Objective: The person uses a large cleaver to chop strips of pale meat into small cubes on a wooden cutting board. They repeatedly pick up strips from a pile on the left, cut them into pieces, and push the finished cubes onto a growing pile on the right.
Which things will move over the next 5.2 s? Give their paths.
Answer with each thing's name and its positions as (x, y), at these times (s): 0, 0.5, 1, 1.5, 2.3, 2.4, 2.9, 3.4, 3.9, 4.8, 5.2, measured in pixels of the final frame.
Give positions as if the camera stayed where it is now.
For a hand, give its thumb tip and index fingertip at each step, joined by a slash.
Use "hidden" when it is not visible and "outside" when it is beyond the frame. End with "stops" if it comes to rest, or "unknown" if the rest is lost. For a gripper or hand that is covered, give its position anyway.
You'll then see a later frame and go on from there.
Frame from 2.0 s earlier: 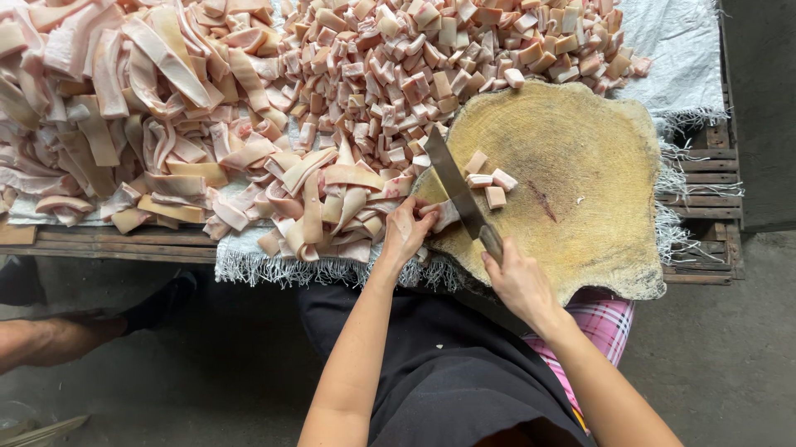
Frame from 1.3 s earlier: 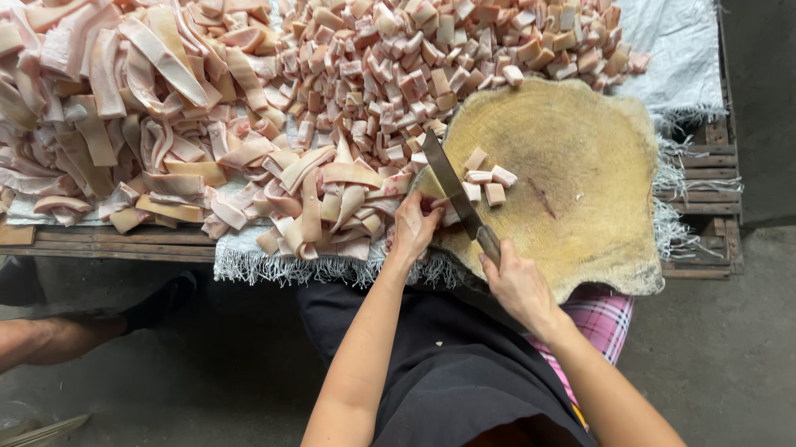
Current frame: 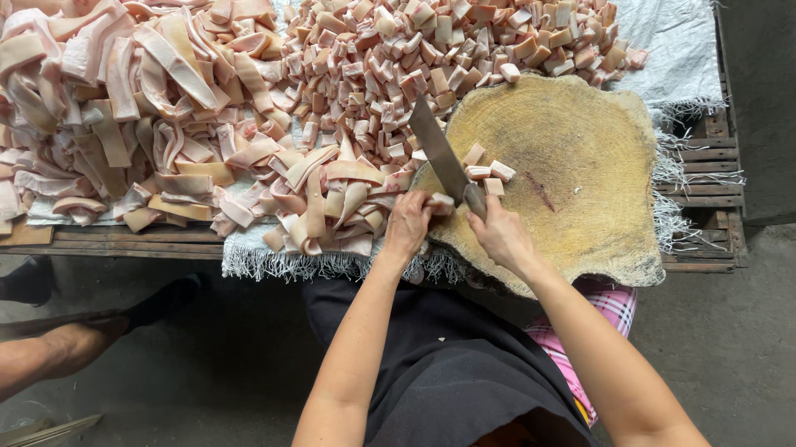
large steel cleaver: (440, 155) (484, 186) (453, 211) (438, 195) (428, 166) (437, 160) (470, 183) (488, 180) (500, 178) (473, 151) (459, 184)
short piece of pale meat: (439, 202) (453, 212) (439, 227) hidden hidden hidden (446, 203) (446, 203) (449, 191) (459, 208) (459, 208)
left hand: (428, 204)/(429, 195) (444, 210)/(441, 213) (437, 214)/(429, 220) (433, 220)/(429, 217) (437, 228)/(436, 228) (423, 230)/(422, 230) (379, 233)/(376, 229) (365, 231)/(373, 216) (449, 194)/(442, 193) (436, 197)/(435, 185) (437, 198)/(435, 186)
right hand: (468, 214)/(483, 210) (508, 267)/(516, 270) (485, 284)/(501, 271) (467, 262)/(485, 254) (460, 227)/(472, 221) (468, 215)/(475, 211) (499, 248)/(513, 241) (513, 247)/(534, 243) (517, 247)/(539, 246) (504, 245)/(518, 235) (481, 255)/(501, 245)

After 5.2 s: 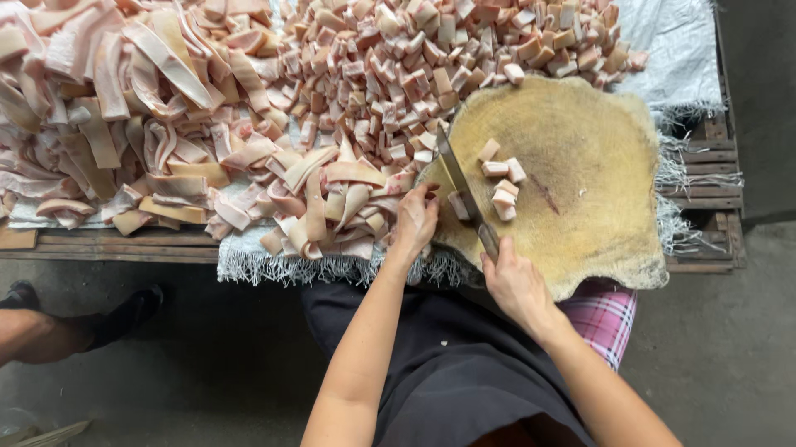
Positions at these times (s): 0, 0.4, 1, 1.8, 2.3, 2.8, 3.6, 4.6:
large steel cleaver: (459, 180) (463, 159) (576, 147) (448, 147) (473, 159) (535, 176) (527, 176) (448, 169)
short piece of pale meat: (459, 206) (456, 209) (479, 206) (459, 221) hidden hidden hidden hidden
long strip of pale meat: hidden hidden hidden hidden hidden hidden (452, 149) (424, 193)
left hand: (437, 195)/(435, 182) (452, 201)/(450, 195) (456, 204)/(452, 188) (452, 216)/(447, 210) (382, 187)/(388, 164) (363, 171)/(358, 163) (446, 142)/(450, 124) (374, 210)/(384, 192)
right hand: (482, 251)/(502, 241) (484, 219)/(496, 219) (572, 214)/(571, 223) (472, 207)/(489, 206) (501, 246)/(512, 242) (550, 244)/(564, 246) (541, 245)/(561, 246) (476, 231)/(495, 225)

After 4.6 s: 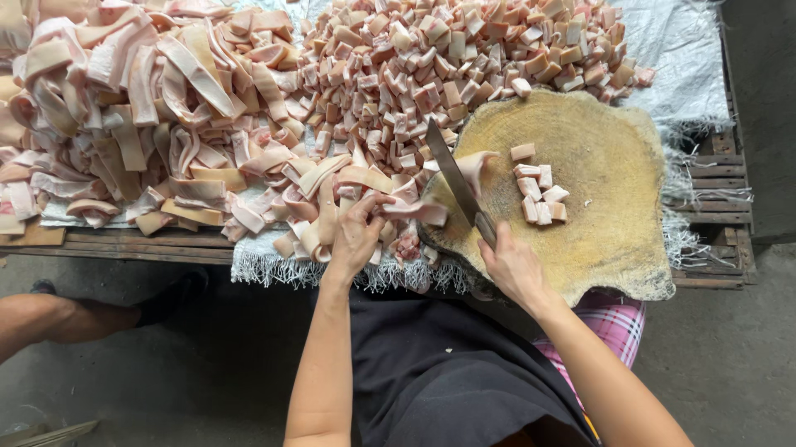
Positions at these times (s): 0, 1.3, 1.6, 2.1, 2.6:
large steel cleaver: (454, 176) (532, 183) (505, 178) (476, 178) (512, 102)
long strip of pale meat: (430, 199) (461, 213) (448, 215) (443, 220) (444, 211)
left hand: (381, 214)/(392, 197) (440, 214)/(435, 193) (413, 223)/(414, 218) (414, 230)/(412, 226) (413, 224)/(411, 219)
right hand: (481, 237)/(500, 231) (543, 252)/(560, 256) (527, 250)/(541, 246) (501, 244)/(519, 238) (522, 229)/(537, 223)

